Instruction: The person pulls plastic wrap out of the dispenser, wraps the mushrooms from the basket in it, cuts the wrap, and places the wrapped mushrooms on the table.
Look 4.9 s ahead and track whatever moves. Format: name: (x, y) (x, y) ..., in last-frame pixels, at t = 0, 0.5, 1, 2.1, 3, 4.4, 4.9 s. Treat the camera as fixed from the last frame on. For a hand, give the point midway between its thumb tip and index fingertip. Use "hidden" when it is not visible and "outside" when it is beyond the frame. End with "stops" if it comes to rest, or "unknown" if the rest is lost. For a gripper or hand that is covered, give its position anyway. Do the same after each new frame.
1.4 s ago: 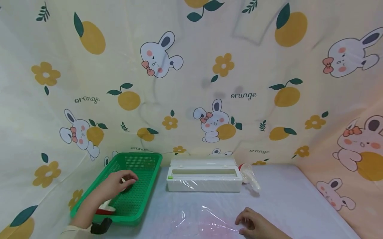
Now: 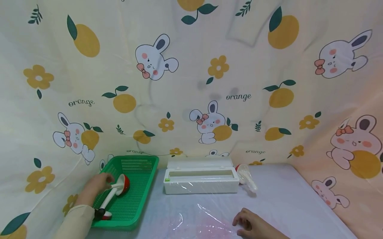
red-capped toy mushroom: (119, 185) (119, 185) (119, 185) (152, 170) (192, 195) (211, 207) (212, 206)
left hand: (116, 185) (115, 187) (115, 187) (146, 173) (187, 197) (205, 206) (206, 205)

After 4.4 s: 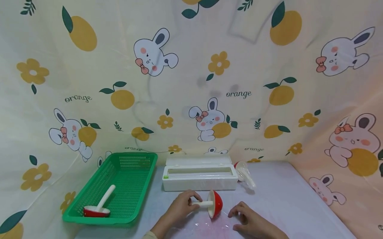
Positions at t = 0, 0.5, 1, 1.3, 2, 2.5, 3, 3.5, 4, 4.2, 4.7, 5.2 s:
red-capped toy mushroom: (210, 204) (211, 203) (212, 203) (212, 203) (212, 203) (212, 203) (209, 197) stops
clear plastic wrap sheet: (203, 219) (204, 217) (204, 216) (205, 215) (205, 214) (204, 211) (203, 202) (200, 197) stops
left hand: (204, 203) (205, 202) (199, 198) (186, 220) (177, 227) (177, 214) (178, 203) (179, 195) (183, 190) (187, 190) (194, 197) (197, 197)
right hand: (235, 222) (237, 220) (238, 226) (240, 225) (240, 222) (239, 215) (236, 204) (230, 194) (226, 186) (224, 186) stops

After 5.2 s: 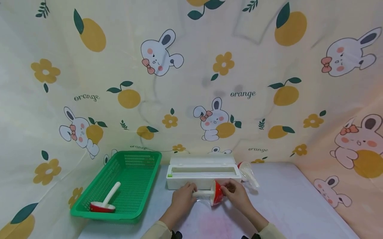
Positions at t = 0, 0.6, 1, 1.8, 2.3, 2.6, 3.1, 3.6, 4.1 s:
red-capped toy mushroom: (212, 193) (211, 193) (209, 189) (208, 177) (208, 173) (207, 172) (208, 169) (209, 161) (210, 157)
clear plastic wrap sheet: (204, 195) (203, 195) (202, 190) (201, 181) (201, 177) (200, 176) (201, 173) (202, 167) (204, 164)
left hand: (200, 196) (196, 196) (195, 193) (194, 177) (197, 180) (196, 177) (195, 170) (196, 163) (197, 158)
right hand: (225, 187) (223, 186) (221, 184) (218, 179) (218, 174) (217, 172) (217, 169) (219, 162) (220, 157)

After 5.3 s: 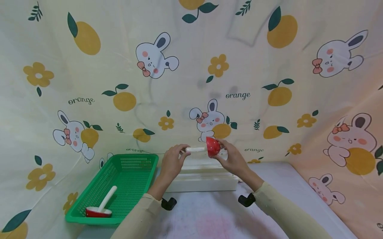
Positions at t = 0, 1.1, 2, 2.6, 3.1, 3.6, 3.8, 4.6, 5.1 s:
red-capped toy mushroom: (207, 148) (207, 141) (207, 152) (209, 174) (210, 182) (210, 183) (210, 182) (208, 179) (207, 174)
clear plastic wrap sheet: (200, 161) (201, 156) (201, 163) (201, 174) (202, 183) (202, 183) (202, 182) (201, 180) (201, 175)
left hand: (193, 150) (193, 144) (192, 152) (194, 170) (194, 180) (195, 180) (195, 180) (198, 177) (198, 175)
right hand: (217, 149) (217, 141) (218, 153) (220, 173) (222, 183) (219, 176) (218, 181) (218, 180) (216, 175)

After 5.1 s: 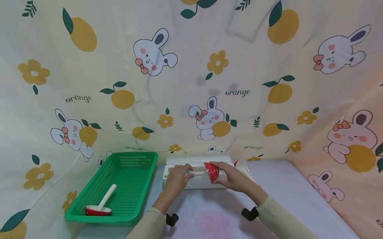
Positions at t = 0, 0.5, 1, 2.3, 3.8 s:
red-capped toy mushroom: (207, 173) (208, 163) (210, 159) (209, 181) (203, 195)
clear plastic wrap sheet: (200, 173) (201, 166) (202, 163) (201, 181) (193, 197)
left hand: (198, 173) (197, 163) (197, 159) (196, 179) (186, 190)
right hand: (215, 173) (216, 164) (217, 158) (217, 182) (211, 195)

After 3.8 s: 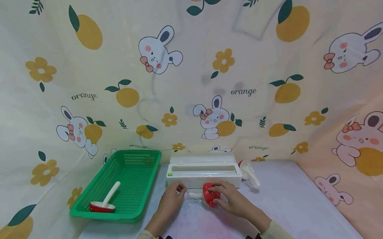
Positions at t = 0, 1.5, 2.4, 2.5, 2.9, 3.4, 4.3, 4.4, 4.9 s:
left hand: (189, 189) (179, 171) stops
right hand: (215, 195) (206, 172) (186, 169) (185, 170) (179, 171) (177, 174) stops

